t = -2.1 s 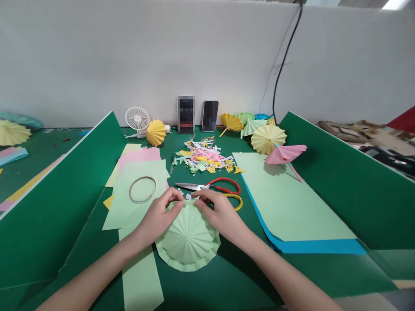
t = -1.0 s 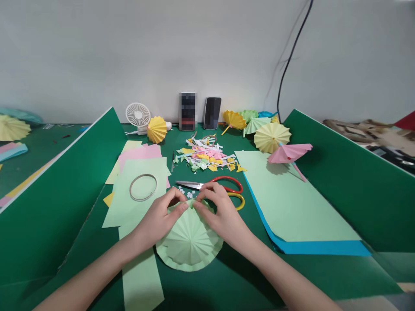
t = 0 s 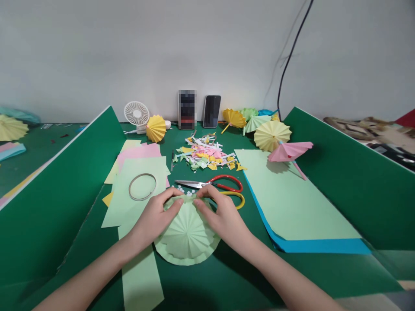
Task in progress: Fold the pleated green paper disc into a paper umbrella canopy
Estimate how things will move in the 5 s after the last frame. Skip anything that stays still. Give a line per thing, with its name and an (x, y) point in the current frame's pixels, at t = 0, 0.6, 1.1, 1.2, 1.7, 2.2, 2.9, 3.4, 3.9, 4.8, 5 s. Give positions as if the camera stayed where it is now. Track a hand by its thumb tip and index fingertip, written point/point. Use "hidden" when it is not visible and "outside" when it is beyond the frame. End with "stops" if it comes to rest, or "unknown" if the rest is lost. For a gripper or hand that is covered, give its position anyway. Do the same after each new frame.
pleated green paper disc: (187, 231) (189, 221) (189, 224) (190, 227) (191, 236) (194, 238) (190, 209) (187, 219) (187, 223) stops
left hand: (183, 197)/(186, 199) (183, 198)/(189, 191) (182, 198)/(184, 197) (182, 199)/(183, 199) (188, 203)/(188, 207) (187, 205)/(185, 211) (175, 200)/(179, 199) (181, 206)/(186, 198) (179, 208)/(189, 207) (179, 204)/(183, 206) (178, 201)/(181, 206)
right hand: (197, 200)/(197, 201) (197, 200)/(191, 192) (196, 200)/(191, 198) (195, 201)/(192, 201) (196, 202)/(199, 204) (196, 202)/(191, 207) (204, 194)/(202, 194) (199, 208)/(193, 209) (196, 216)/(189, 217) (200, 208)/(198, 210) (200, 208)/(198, 210)

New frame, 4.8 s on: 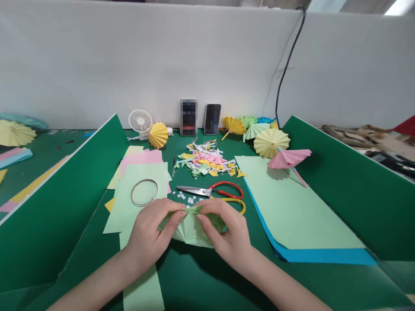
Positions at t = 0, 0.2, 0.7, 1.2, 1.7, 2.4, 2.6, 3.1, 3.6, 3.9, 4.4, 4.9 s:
pleated green paper disc: (191, 228) (191, 228) (192, 226) (190, 215) (189, 222) (191, 225) (191, 226) (189, 231) (189, 241) (189, 241) (191, 247) (187, 244)
left hand: (181, 210)/(185, 213) (180, 207)/(183, 212) (180, 207)/(181, 210) (174, 205)/(176, 208) (175, 206)/(177, 209) (181, 215)/(185, 214) (185, 219)/(187, 222) (179, 218)/(187, 223) (185, 209)/(186, 216) (187, 213)/(186, 218) (186, 214)/(191, 217) (182, 208)/(183, 212)
right hand: (201, 214)/(199, 216) (202, 214)/(200, 216) (201, 211)/(202, 213) (208, 207)/(201, 203) (202, 209)/(200, 209) (202, 214)/(202, 219) (202, 216)/(202, 223) (201, 220)/(200, 223) (202, 211)/(205, 216) (201, 211)/(204, 216) (196, 216)/(199, 221) (198, 209)/(200, 213)

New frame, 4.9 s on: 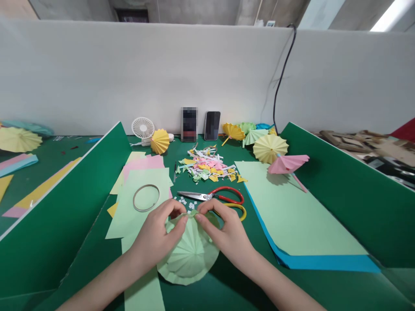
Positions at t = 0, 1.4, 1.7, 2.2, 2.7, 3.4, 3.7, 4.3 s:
pleated green paper disc: (189, 250) (195, 274) (195, 274) (196, 275) (193, 245) (183, 254) (191, 250) (189, 245)
left hand: (184, 214)/(184, 217) (188, 212)/(189, 219) (188, 220)/(188, 219) (185, 228)/(186, 233) (183, 202)/(188, 205) (183, 206)/(187, 219) (187, 208)/(184, 222) (186, 208)/(187, 217)
right hand: (199, 214)/(201, 218) (199, 210)/(195, 209) (202, 219)/(201, 225) (208, 226)/(199, 231) (201, 210)/(200, 214) (202, 220)/(197, 221) (196, 224)/(190, 223) (193, 223)/(192, 222)

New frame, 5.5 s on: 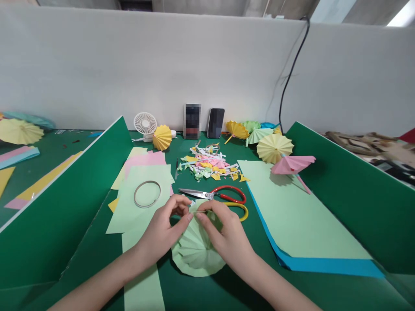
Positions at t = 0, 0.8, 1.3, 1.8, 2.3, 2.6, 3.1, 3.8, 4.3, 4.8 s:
pleated green paper disc: (198, 243) (201, 250) (200, 243) (200, 242) (192, 249) (190, 243) (195, 241) (197, 244) (196, 228) (194, 238)
left hand: (192, 213)/(191, 206) (196, 213)/(194, 222) (194, 212)/(194, 211) (193, 213)/(188, 217) (192, 211)/(187, 219) (188, 208)/(182, 216) (192, 213)/(192, 215) (192, 213)/(185, 222) (185, 206)/(182, 213) (189, 206)/(190, 202)
right hand: (201, 214)/(197, 216) (200, 213)/(198, 216) (201, 214)/(198, 216) (200, 214)/(198, 218) (200, 210)/(202, 216) (204, 207)/(203, 211) (205, 211)/(205, 216) (206, 211)/(205, 207) (207, 203)/(204, 197) (203, 209)/(200, 208)

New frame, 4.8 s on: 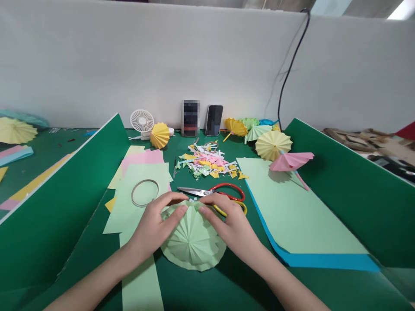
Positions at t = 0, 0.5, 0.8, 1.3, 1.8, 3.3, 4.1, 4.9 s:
pleated green paper disc: (193, 237) (195, 250) (192, 253) (192, 230) (191, 234) (190, 235) (189, 236) (189, 239)
left hand: (187, 204)/(188, 200) (191, 210)/(191, 216) (191, 210)/(191, 219) (181, 197)/(181, 206) (183, 201)/(184, 209) stops
right hand: (202, 207)/(198, 206) (196, 211)/(191, 212) (196, 214)/(194, 220) (208, 201)/(205, 202) (205, 202)/(202, 202) (203, 206)/(197, 203) (202, 206)/(197, 202) (203, 206)/(203, 209)

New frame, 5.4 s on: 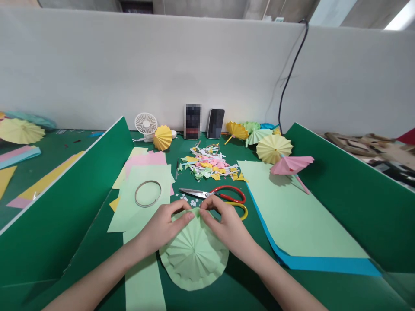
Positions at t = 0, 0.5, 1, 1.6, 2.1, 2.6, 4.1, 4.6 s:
pleated green paper disc: (194, 250) (195, 255) (194, 251) (192, 251) (198, 251) (198, 248) (189, 212) (186, 212)
left hand: (194, 211)/(192, 218) (194, 214)/(192, 222) (193, 211)/(186, 220) (192, 208)/(186, 218) (190, 205)/(181, 217) (188, 207)/(185, 216) (181, 188)/(173, 195) (180, 187)/(174, 194)
right hand: (202, 209)/(202, 213) (201, 213)/(201, 216) (199, 209)/(202, 210) (197, 210)/(199, 216) (199, 208)/(203, 216) (199, 206)/(202, 213) (206, 188)/(212, 197) (204, 191)/(210, 199)

